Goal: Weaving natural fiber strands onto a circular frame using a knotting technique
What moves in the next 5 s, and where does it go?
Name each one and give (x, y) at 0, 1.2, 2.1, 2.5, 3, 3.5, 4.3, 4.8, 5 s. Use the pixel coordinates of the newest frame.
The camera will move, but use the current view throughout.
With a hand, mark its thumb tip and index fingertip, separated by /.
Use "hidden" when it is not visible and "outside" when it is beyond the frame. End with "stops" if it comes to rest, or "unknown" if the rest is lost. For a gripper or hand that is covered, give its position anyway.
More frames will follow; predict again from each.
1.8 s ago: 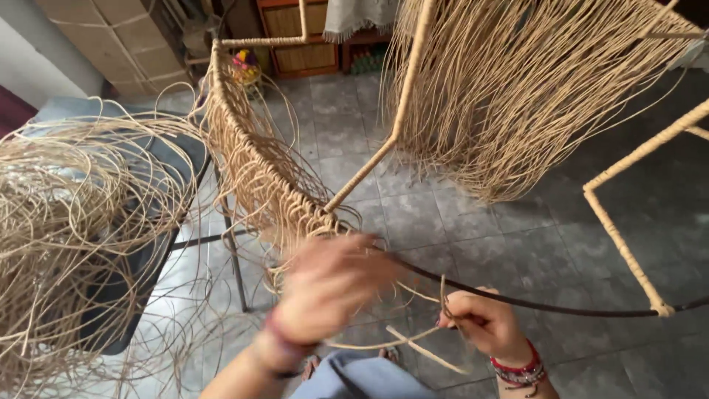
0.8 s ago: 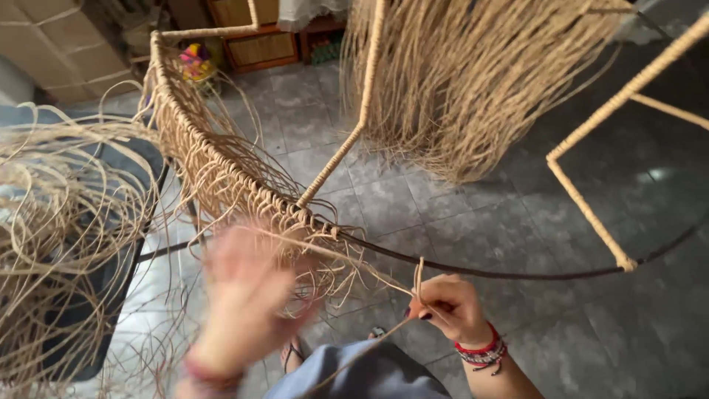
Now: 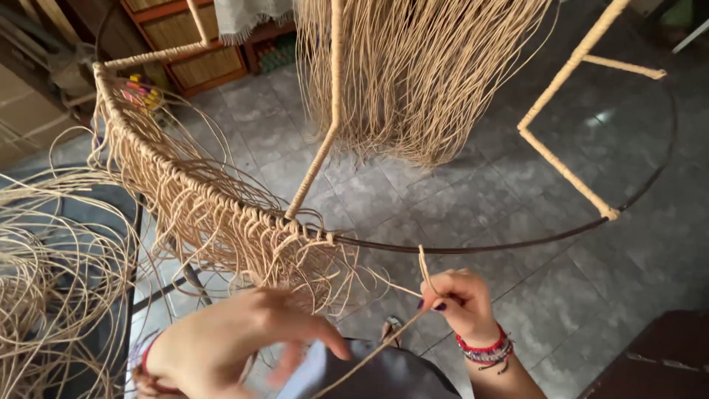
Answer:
circular metal frame with fiber fringe: (290, 218) (290, 218) (290, 218) (290, 218) (290, 218) (290, 218) (258, 223) (267, 214) (276, 206)
tan fiber strand: (425, 284) (384, 267) (379, 271) (380, 262) (380, 261) (374, 284) (291, 285) (280, 252) (318, 233)
left hand: (290, 380)/(340, 333) (348, 272)/(354, 309) (289, 168)/(311, 216) (290, 162)/(313, 208) (282, 159)/(312, 203) (321, 347)/(344, 360) (237, 346)/(263, 373) (257, 291)/(269, 309) (341, 270)/(351, 269)
right hand: (435, 302)/(427, 311) (405, 301)/(409, 288) (401, 305)/(384, 287) (400, 302)/(385, 283) (401, 304)/(385, 286) (379, 321)/(370, 328) (354, 261)/(368, 260) (374, 248)/(387, 246) (382, 236)/(392, 236)

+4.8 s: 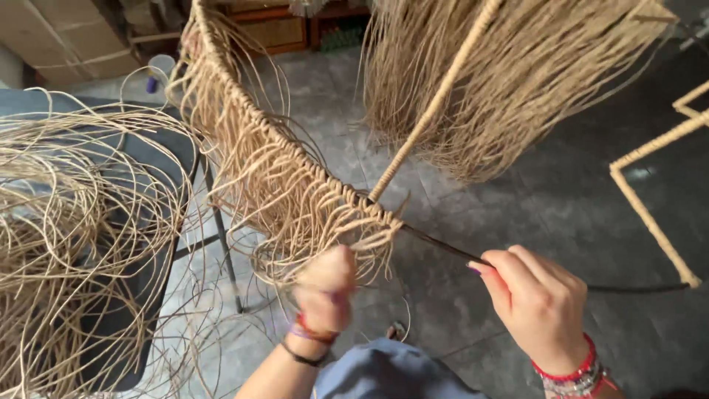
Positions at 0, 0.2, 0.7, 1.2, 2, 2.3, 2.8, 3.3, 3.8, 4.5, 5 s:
circular metal frame with fiber fringe: (372, 201) (389, 195) (446, 186) (468, 184) outside stops
tan fiber strand: (371, 242) (406, 230) (476, 205) (462, 210) hidden hidden hidden hidden hidden hidden hidden
tan fiber strand: hidden hidden hidden hidden hidden hidden hidden hidden hidden outside (71, 292)
left hand: (345, 276)/(346, 295) (426, 274)/(429, 274) (457, 184)/(459, 175) (475, 257)/(488, 231) (434, 250)/(423, 233) (449, 266)/(461, 235) (350, 305)/(359, 275) outside/(18, 396) outside outside/(1, 293) (64, 296)/(83, 275)
right hand: (476, 262)/(487, 262) (482, 251)/(490, 253) (503, 224)/(508, 224) (523, 217)/(530, 221) (524, 250)/(521, 217) (492, 269)/(494, 240) (367, 347)/(354, 317) outside/(74, 375) outside (82, 252)/(69, 265) (98, 302)/(105, 324)

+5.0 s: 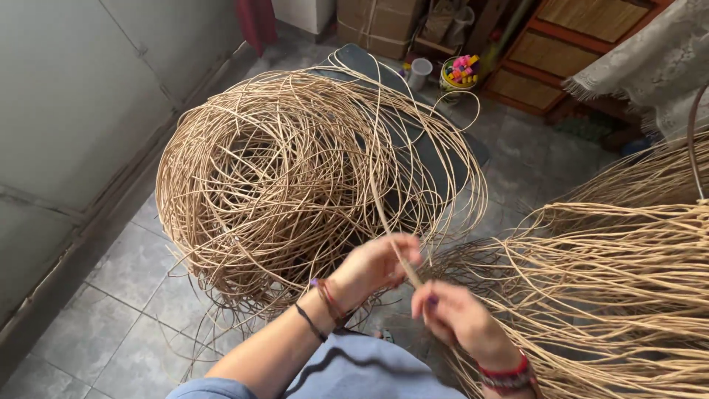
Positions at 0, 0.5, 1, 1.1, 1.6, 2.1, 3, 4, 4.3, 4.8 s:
tan fiber strand: (405, 266) (414, 270) (427, 289) (407, 265) (448, 280) (440, 275) (417, 360) outside outside outside
left hand: (393, 261)/(413, 256) (402, 273)/(422, 271) (407, 274)/(430, 257) (397, 235)/(406, 243) (408, 229)/(420, 237) (403, 235)/(415, 247) (403, 310)/(403, 328) outside outside outside
right hand: (433, 295)/(418, 310) (438, 284)/(435, 305) (449, 306)/(448, 326) (469, 300)/(458, 310) (470, 304)/(464, 323) (484, 313)/(467, 318) (437, 396)/(417, 396) outside outside outside

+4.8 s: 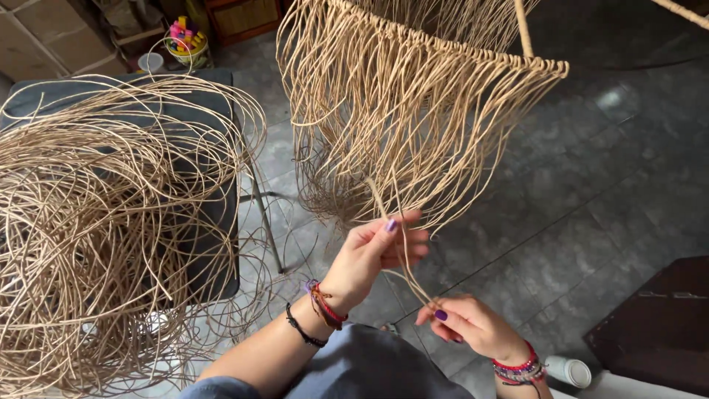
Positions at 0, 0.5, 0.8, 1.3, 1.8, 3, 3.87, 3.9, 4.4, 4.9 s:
tan fiber strand: (419, 290) (426, 278) (450, 276) (518, 269) (556, 283) (551, 177) (582, 154) (581, 153) (627, 105) (584, 85)
left hand: (394, 223)/(419, 215) (407, 228)/(424, 238) (430, 254)/(410, 278) (425, 241)/(427, 240) (514, 281)/(523, 279) (508, 187)/(504, 180) (550, 158)/(543, 165) (551, 156)/(543, 165) (609, 139)/(593, 112) (571, 110)/(561, 84)
right hand: (439, 311)/(420, 323) (455, 306)/(436, 310) (476, 293)/(463, 295) (585, 313)/(571, 306) (584, 293)/(576, 288) (590, 185)/(588, 190) (618, 149)/(618, 160) (619, 149)/(619, 159) (669, 86)/(654, 84) (605, 73)/(597, 66)

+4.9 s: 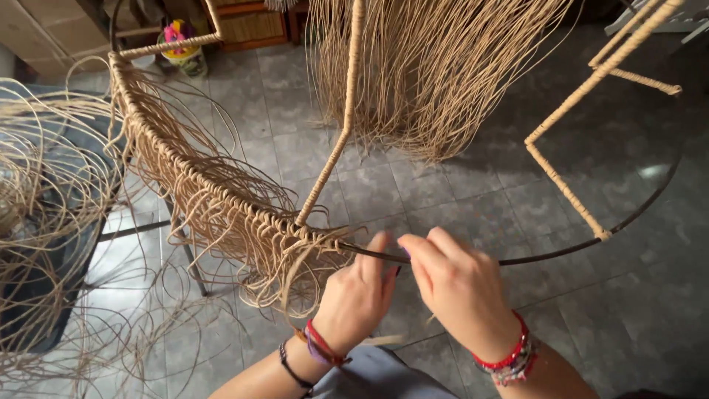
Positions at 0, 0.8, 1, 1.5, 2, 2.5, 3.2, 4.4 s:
tan fiber strand: (399, 253) (420, 279) (413, 283) (413, 284) (396, 288) (396, 278) (390, 277) (372, 269)
left hand: (395, 271)/(384, 239) (419, 291)/(407, 294) (413, 268)/(409, 251) (415, 332)/(414, 320) (397, 311)/(416, 319) (404, 305)/(417, 309) (402, 311)/(392, 335) (374, 324)/(367, 323)
right hand: (411, 252)/(403, 241) (420, 309)/(430, 298) (428, 304)/(427, 286) (433, 313)/(422, 316) (423, 292)/(409, 283) (427, 277)/(410, 270) (421, 271)/(404, 268) (396, 277)/(381, 268)

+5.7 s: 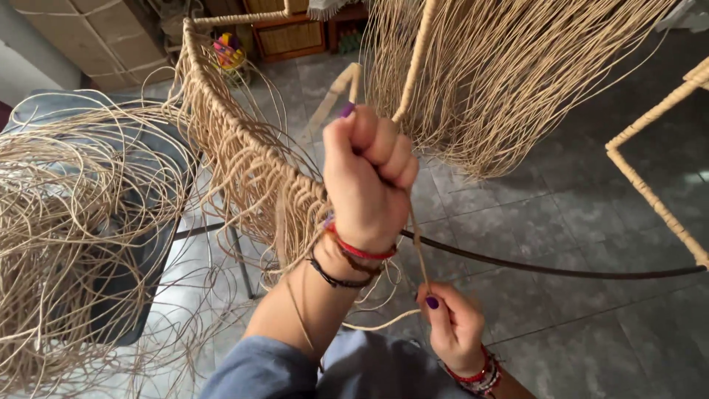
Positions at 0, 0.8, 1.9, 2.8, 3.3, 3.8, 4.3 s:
circular metal frame with fiber fringe: (319, 191) (319, 191) (393, 188) (334, 144) stops
tan fiber strand: (419, 249) (430, 253) (410, 222) hidden hidden hidden hidden
tan fiber strand: hidden hidden hidden hidden hidden (2, 210) outside
left hand: (357, 118)/(359, 156) (386, 287)/(398, 321) (434, 261)/(452, 233) (22, 390)/(29, 365) outside (22, 235)/(72, 224) outside
right hand: (433, 297)/(419, 301) (407, 312)/(413, 323) (424, 209)/(431, 209) (92, 375)/(60, 368) (106, 240)/(96, 222) (33, 217)/(25, 212) (80, 228)/(79, 207)

